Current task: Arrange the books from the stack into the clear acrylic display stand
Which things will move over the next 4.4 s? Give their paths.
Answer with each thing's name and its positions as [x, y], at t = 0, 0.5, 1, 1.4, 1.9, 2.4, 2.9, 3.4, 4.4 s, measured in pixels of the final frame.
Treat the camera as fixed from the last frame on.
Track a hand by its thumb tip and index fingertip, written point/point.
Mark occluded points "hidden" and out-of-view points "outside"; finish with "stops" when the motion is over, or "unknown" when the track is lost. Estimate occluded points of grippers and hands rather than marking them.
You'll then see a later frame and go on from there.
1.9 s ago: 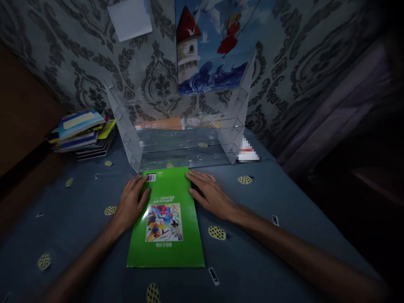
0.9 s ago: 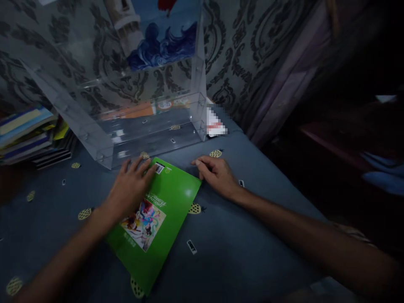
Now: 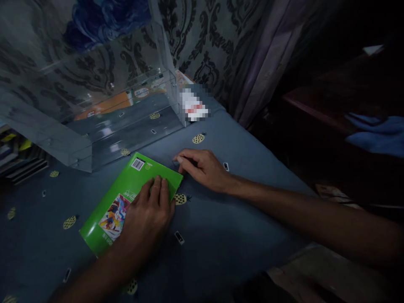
green illustrated storybook: [132, 214] [131, 212] [131, 211] [131, 212] [128, 213] [128, 216] [131, 211] [127, 208] [123, 196]
left hand: [171, 197]/[168, 180] [166, 196]/[168, 180] [163, 194]/[167, 181] [163, 194]/[166, 181] [170, 195]/[167, 181] [158, 186]/[148, 164] [147, 176]/[136, 166] [140, 172]/[131, 166] [162, 235]/[158, 203]
right hand: [177, 158]/[176, 169] [179, 155]/[176, 164] [180, 152]/[174, 160] [186, 153]/[174, 161] [174, 173]/[181, 182] [166, 174]/[157, 175] [146, 169]/[136, 169] [147, 168]/[139, 169] [148, 179]/[138, 180]

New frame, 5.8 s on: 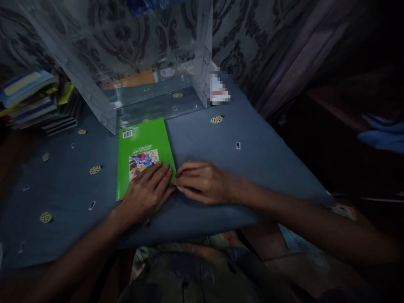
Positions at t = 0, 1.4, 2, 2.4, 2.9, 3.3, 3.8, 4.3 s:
left hand: [172, 185]/[174, 172] [166, 147]/[167, 131] [161, 134]/[165, 123] [141, 140]/[145, 131] [129, 143]/[133, 134] stops
right hand: [178, 187]/[176, 191] [176, 195]/[171, 193] [163, 150]/[156, 148] [161, 136]/[154, 129] [160, 137]/[155, 128] [160, 155]/[155, 139] [162, 176]/[148, 156] [168, 189]/[147, 161]

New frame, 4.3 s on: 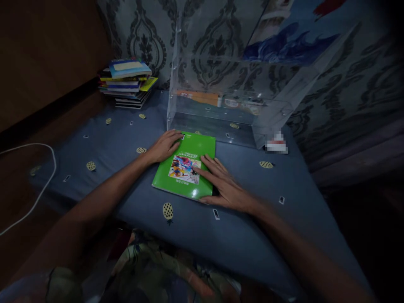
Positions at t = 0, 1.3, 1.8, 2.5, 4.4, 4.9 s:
green illustrated storybook: [187, 164] [186, 167] [188, 165] [190, 173] [198, 121] [201, 169]
left hand: [179, 144]/[184, 137] [179, 143]/[185, 136] [179, 142]/[183, 136] [185, 148]/[192, 142] unknown

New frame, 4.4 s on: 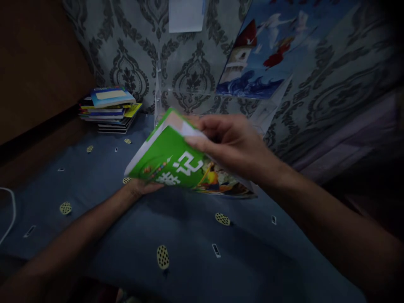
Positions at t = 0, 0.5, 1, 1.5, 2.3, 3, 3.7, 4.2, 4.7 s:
green illustrated storybook: [186, 162] [193, 198] [191, 201] [192, 202] [190, 204] [190, 203] [182, 202] [179, 206] [178, 206]
right hand: [183, 140]/[191, 148] [216, 167]/[218, 174] [211, 175]/[212, 176] [218, 176]/[215, 168] [224, 174]/[218, 162] [222, 174]/[213, 161] [221, 174]/[212, 167] [222, 175]/[213, 170] [223, 177]/[214, 173]

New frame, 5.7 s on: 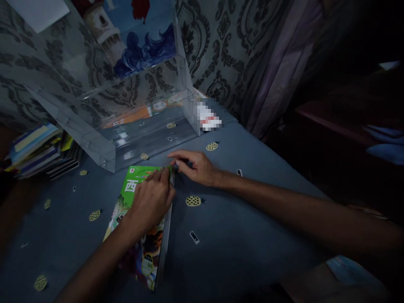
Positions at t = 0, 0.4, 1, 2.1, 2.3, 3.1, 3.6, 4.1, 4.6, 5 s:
green illustrated storybook: [141, 219] [142, 218] [147, 206] [147, 204] [146, 203] [144, 195] [142, 195] [141, 196] stops
left hand: [168, 182]/[170, 172] [172, 184]/[169, 171] [158, 170]/[157, 163] [173, 245]/[177, 193] [170, 239]/[176, 193] [170, 228]/[173, 196] [174, 229]/[171, 201] [171, 228]/[173, 207] stops
right hand: [176, 162]/[165, 158] [172, 174]/[165, 175] [161, 165]/[151, 163] [164, 175]/[153, 168] [163, 175]/[153, 168] [164, 176]/[154, 174] [175, 202]/[160, 202] [175, 207]/[163, 210] [176, 208]/[164, 211] [178, 220]/[166, 227]

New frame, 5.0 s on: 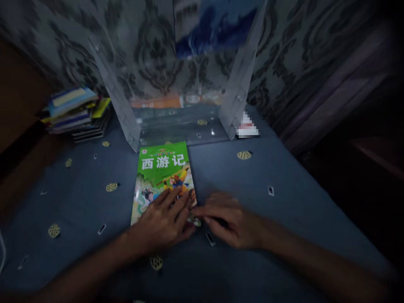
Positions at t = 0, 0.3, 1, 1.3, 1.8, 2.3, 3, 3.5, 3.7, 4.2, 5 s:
green illustrated storybook: [164, 183] [163, 184] [162, 187] [161, 187] [161, 187] [161, 186] [164, 189] [169, 184] [169, 184] [172, 189] [167, 185]
left hand: [193, 222]/[193, 201] [196, 224]/[196, 198] [192, 227]/[202, 197] [193, 226]/[202, 196] [195, 227]/[200, 196] [197, 228]/[200, 197] [186, 205]/[189, 180] [162, 169]/[164, 157] [157, 168]/[160, 156] [157, 168]/[159, 156] [154, 165]/[154, 155]
right hand: [205, 215]/[192, 219] [204, 222]/[193, 227] [200, 229]/[194, 232] [200, 229]/[196, 234] [201, 229]/[197, 233] [201, 228]/[198, 233] [193, 191]/[191, 198] [183, 162]/[181, 149] [185, 164]/[182, 150] [184, 165]/[180, 150] [181, 166]/[179, 151]

